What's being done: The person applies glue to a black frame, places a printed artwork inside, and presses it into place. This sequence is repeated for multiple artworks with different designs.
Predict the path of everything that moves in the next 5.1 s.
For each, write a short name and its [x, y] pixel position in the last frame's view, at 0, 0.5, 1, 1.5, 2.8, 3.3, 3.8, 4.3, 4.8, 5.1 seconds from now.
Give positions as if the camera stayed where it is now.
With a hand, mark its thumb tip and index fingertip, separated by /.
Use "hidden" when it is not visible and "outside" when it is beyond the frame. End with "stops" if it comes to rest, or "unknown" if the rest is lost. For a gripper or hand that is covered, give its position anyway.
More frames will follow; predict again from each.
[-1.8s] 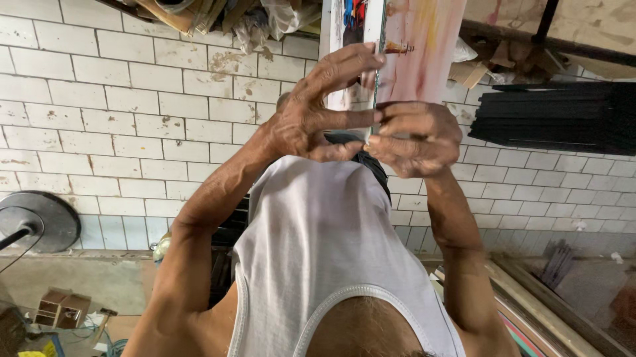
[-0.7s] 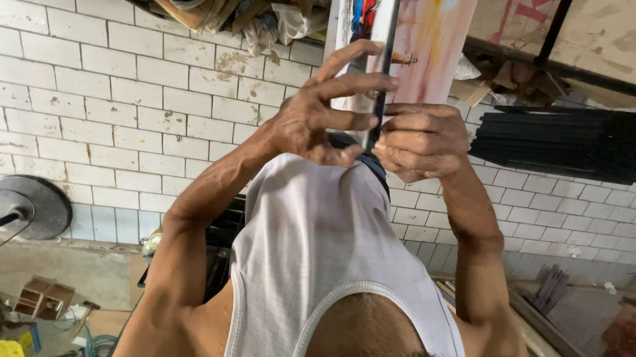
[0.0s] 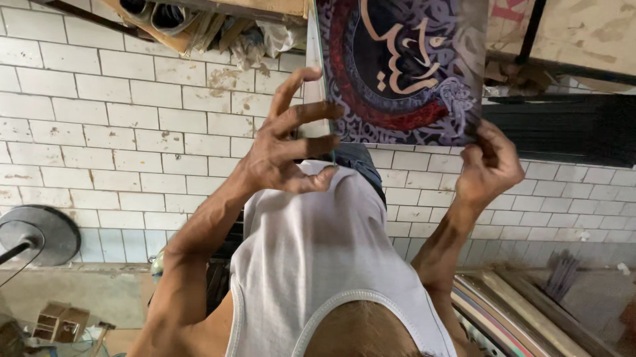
white calligraphy print with red oval: [316, 60] [319, 40] [344, 36] [358, 65] [573, 47] [579, 16] [576, 20] [576, 19] [552, 27] [556, 28]
purple calligraphy print: [402, 55] [398, 45] [416, 59] stops
pale pink art print: [418, 48] [434, 29] [450, 11] hidden hidden hidden hidden hidden hidden hidden
black rectangular frame: hidden hidden hidden outside outside outside outside outside [605, 16] [608, 17]
left hand: [335, 170]/[333, 148] [345, 169]/[347, 145] [357, 157]/[357, 104] [291, 53]/[300, 46] [430, 78]/[421, 59] [483, 34]/[481, 5] [489, 33]/[484, 6] [493, 38]/[479, 13] [438, 78]/[432, 63] [437, 80]/[428, 67]
right hand: [473, 145]/[482, 127] [439, 132]/[442, 120] [329, 138]/[330, 119] [401, 176]/[405, 154] outside outside outside outside outside outside

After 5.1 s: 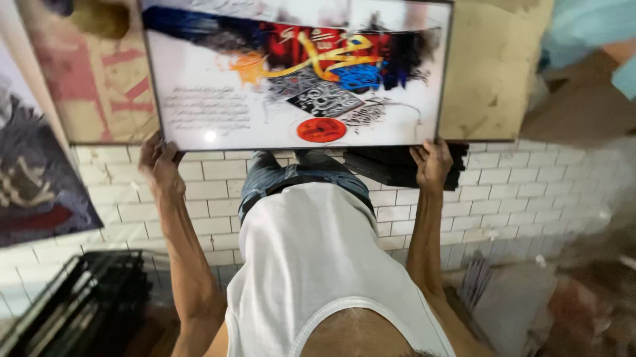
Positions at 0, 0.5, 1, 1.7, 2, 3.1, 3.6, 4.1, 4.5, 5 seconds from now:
white calligraphy print with red oval: [298, 74] [305, 67] [305, 65] [321, 104] [336, 101] [345, 195] [336, 125] [312, 98] [313, 72] [305, 50]
black rectangular frame: [298, 74] [300, 69] [301, 65] [322, 104] [336, 101] [345, 197] [335, 128] [310, 100] [313, 72] [304, 49]
left hand: [174, 145]/[166, 131] [171, 104]/[149, 86] [188, 8]/outside [183, 94]/[177, 81] [211, 147]/[212, 138] [273, 219]/[273, 201] [220, 141]/[221, 119] [270, 178]/[256, 138] [280, 153]/[276, 107] [297, 128]/[285, 84]
right hand: [429, 142]/[431, 134] [458, 120]/[457, 126] [419, 82]/[445, 51] [388, 143]/[390, 148] [355, 180]/[359, 170] [290, 242]/[290, 237] [306, 220]/[304, 213] [336, 86]/[350, 63] [332, 30]/outside [325, 20]/outside

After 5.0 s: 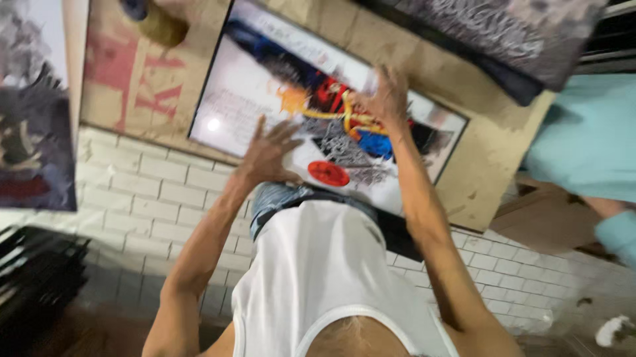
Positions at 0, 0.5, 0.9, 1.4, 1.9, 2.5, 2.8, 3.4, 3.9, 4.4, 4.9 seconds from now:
white calligraphy print with red oval: [326, 114] [332, 119] [379, 118] outside outside [407, 16] [419, 26] outside stops
purple calligraphy print: [35, 109] [35, 109] [35, 109] [35, 109] [35, 109] [35, 109] [35, 109] [35, 109] outside outside [71, 84]
black rectangular frame: [326, 114] [331, 119] [378, 119] outside outside [401, 21] [412, 32] outside stops
left hand: [297, 173]/[298, 132] [228, 112]/[198, 92] [249, 94]/[238, 74] outside outside outside outside [231, 138]/[222, 133] outside outside [59, 179]/[62, 179]
right hand: [349, 93]/[377, 54] [413, 170]/[445, 173] [477, 186]/[492, 183] [560, 52]/[564, 52] [497, 122]/[530, 105] [501, 101]/[527, 103] [500, 102]/[525, 107] [324, 120]/[314, 116] [147, 141]/[146, 135] [96, 165]/[103, 165] [149, 121]/[152, 110]

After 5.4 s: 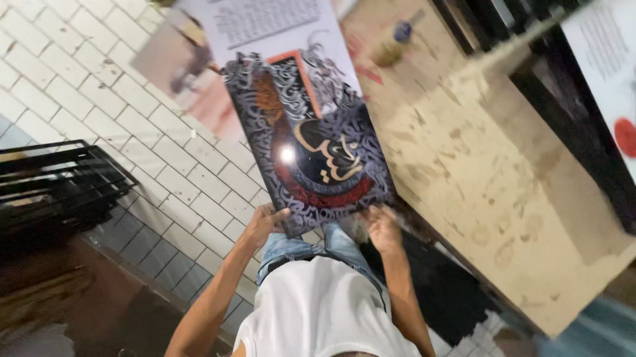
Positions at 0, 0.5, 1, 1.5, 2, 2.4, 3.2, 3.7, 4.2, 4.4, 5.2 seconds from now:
purple calligraphy print: [303, 114] [230, 96] [210, 101] [226, 59] [245, 10] stops
black rectangular frame: hidden hidden hidden hidden outside [353, 336] [314, 307] [402, 190] [431, 180] [424, 171] [362, 196]
left hand: [287, 210]/[292, 208] [168, 151]/[154, 163] [132, 73]/[118, 80] [222, 276]/[217, 266] [246, 272]/[237, 258] [283, 264]/[281, 240] [339, 257]/[341, 247] [391, 203]/[396, 210] [396, 178]/[395, 185] [396, 177]/[392, 189] [208, 150]/[214, 149]
right hand: [374, 205]/[375, 204] [355, 229]/[347, 222] [383, 324]/[379, 323] [421, 314]/[419, 312] [408, 323]/[406, 319] [387, 274]/[385, 271] [288, 263]/[298, 220] [411, 190]/[421, 169] [400, 183]/[400, 160] [391, 182]/[389, 159] [175, 249]/[1, 169]

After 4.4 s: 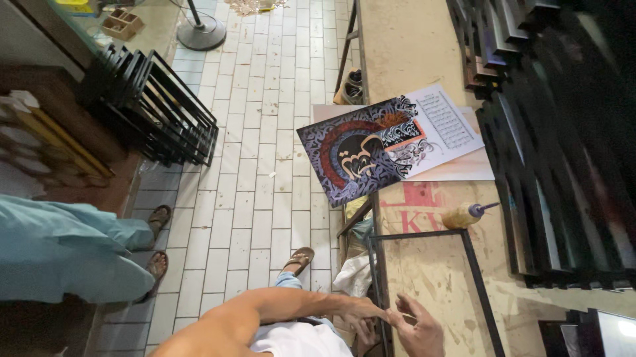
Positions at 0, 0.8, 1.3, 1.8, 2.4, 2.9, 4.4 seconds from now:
purple calligraphy print: [390, 144] [390, 144] [390, 144] [380, 154] [343, 174] stops
black rectangular frame: [432, 297] [403, 233] [403, 233] [403, 233] [403, 233] [475, 266] [437, 200]
yellow glue bottle with purple nozzle: [462, 216] [462, 216] [462, 216] [462, 216] [462, 216] [479, 249] [410, 264]
left hand: [394, 319]/[380, 332] [303, 179]/[305, 182] [304, 160]/[299, 156] [307, 141]/[307, 139] [288, 147]/[286, 154] [377, 268]/[376, 259] [364, 269]/[361, 243]
right hand: [390, 313]/[402, 296] [309, 162]/[332, 80] [289, 66]/[281, 44] [348, 248]/[347, 247] [460, 266]/[432, 241] [494, 253]/[486, 239] [391, 273]/[418, 268]

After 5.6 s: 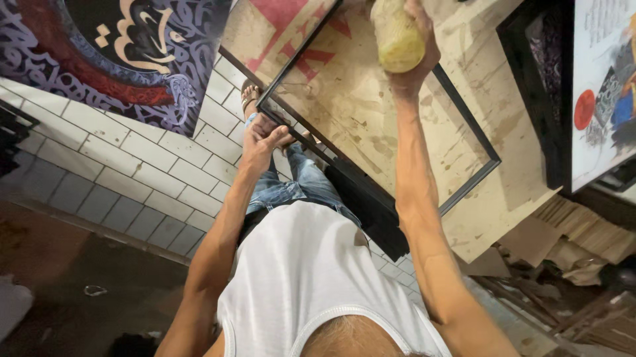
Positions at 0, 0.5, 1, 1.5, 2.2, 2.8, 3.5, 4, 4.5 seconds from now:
black rectangular frame: [378, 104] [372, 114] [365, 110] [368, 118] [373, 142] [387, 136] [352, 124] [362, 112] [362, 112]
yellow glue bottle with purple nozzle: [397, 35] [483, 150] [515, 204] [443, 225] [410, 197] [331, 109] [445, 233] [469, 213] [461, 207]
left hand: [286, 125]/[281, 117] [259, 120]/[259, 107] [242, 111]/[242, 100] [249, 116]/[248, 107] [260, 117]/[255, 104] [267, 111]/[278, 107] [235, 107]/[237, 102] [234, 93]/[237, 87] [231, 95]/[235, 90]
right hand: [385, 33]/[415, 6] [459, 137]/[491, 132] [498, 180]/[530, 192] [433, 214]/[450, 209] [388, 201]/[398, 187] [318, 117]/[330, 99] [429, 229]/[437, 222] [448, 211]/[465, 201] [443, 202]/[455, 197]

